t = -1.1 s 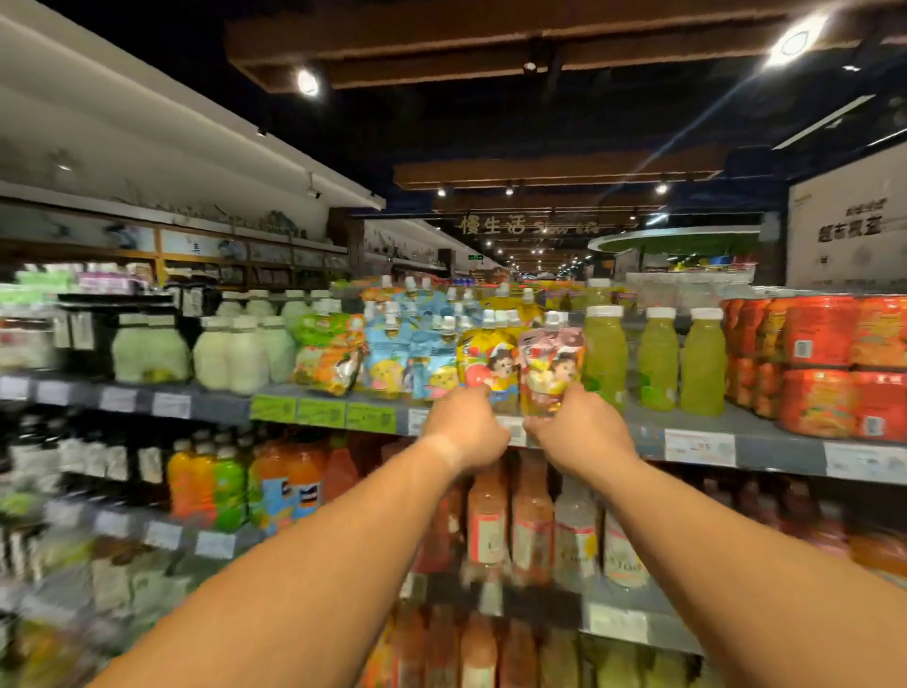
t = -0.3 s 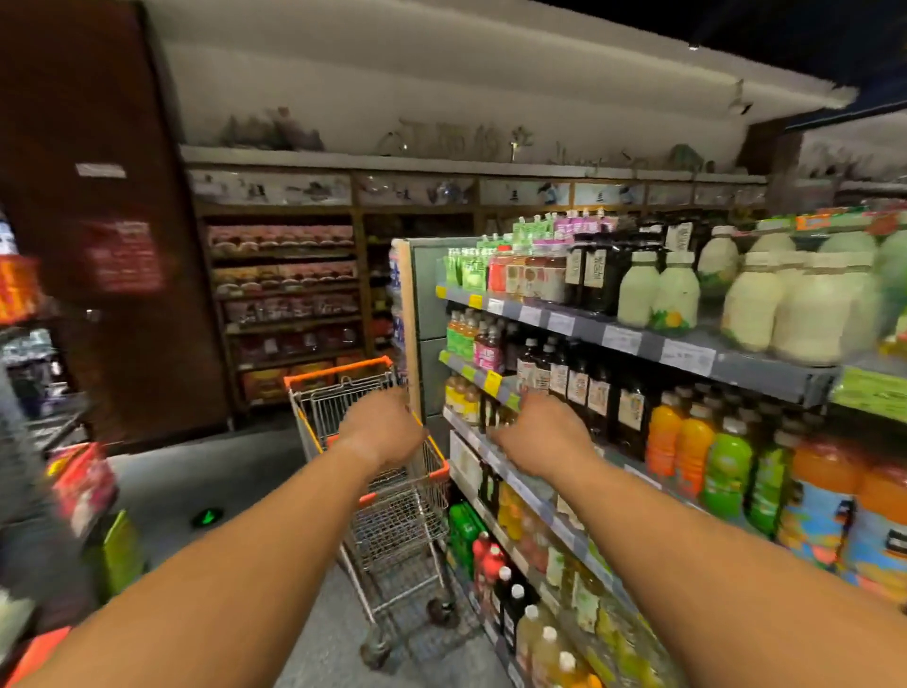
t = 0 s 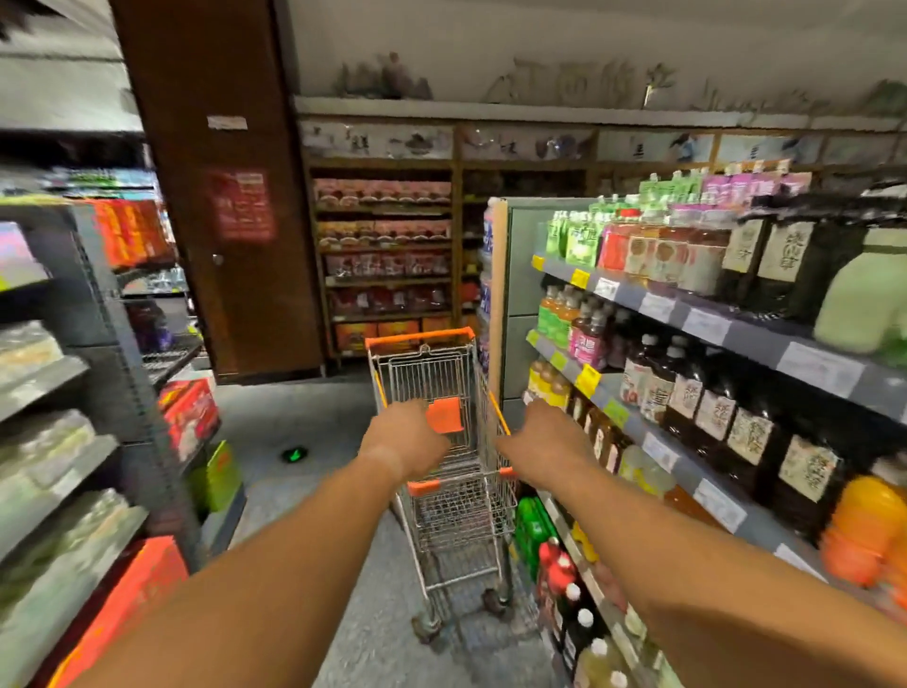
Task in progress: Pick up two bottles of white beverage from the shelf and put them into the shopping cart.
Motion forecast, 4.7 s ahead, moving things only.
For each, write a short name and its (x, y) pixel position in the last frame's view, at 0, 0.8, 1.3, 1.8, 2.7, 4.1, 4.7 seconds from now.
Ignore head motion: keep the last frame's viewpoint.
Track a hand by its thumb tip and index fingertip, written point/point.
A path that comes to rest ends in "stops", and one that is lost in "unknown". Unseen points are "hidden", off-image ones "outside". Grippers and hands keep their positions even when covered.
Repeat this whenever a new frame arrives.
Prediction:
green juice bottle with white cap: hidden hidden (420, 431) (420, 431) (417, 447) (462, 314) (531, 309)
green juice bottle with white cap: hidden (430, 451) (430, 451) (430, 451) (429, 447) (482, 321) (563, 334)
left hand: (443, 439)/(436, 424) (426, 365)/(421, 365) (429, 381)/(423, 384) (426, 428)/(421, 429) (422, 451)/(414, 446) (473, 322)/(465, 317) (548, 321)/(541, 310)
right hand: (494, 430)/(519, 433) (438, 367)/(454, 368) (431, 375)/(442, 374) (432, 422)/(442, 422) (424, 448)/(432, 444) (471, 319)/(486, 315) (543, 323)/(568, 327)

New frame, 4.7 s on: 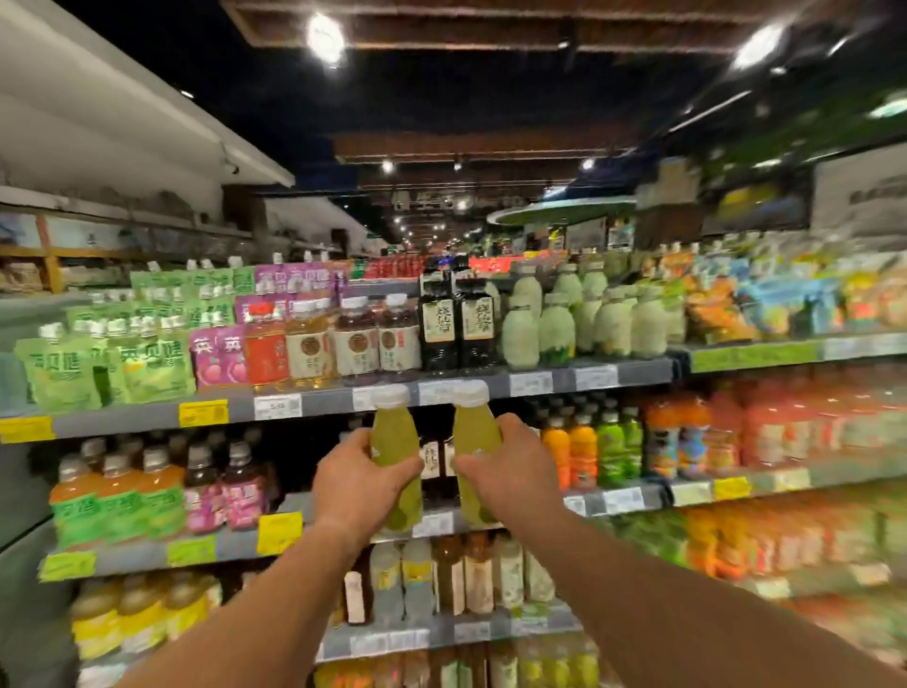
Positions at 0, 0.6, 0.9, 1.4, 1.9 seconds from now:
green juice bottle with white cap: (395, 458) (850, 434) outside outside outside
green juice bottle with white cap: (478, 454) outside outside outside outside
left hand: (418, 459)/(394, 452) (895, 442)/(837, 429) outside outside outside
right hand: (455, 458)/(479, 443) outside outside outside outside

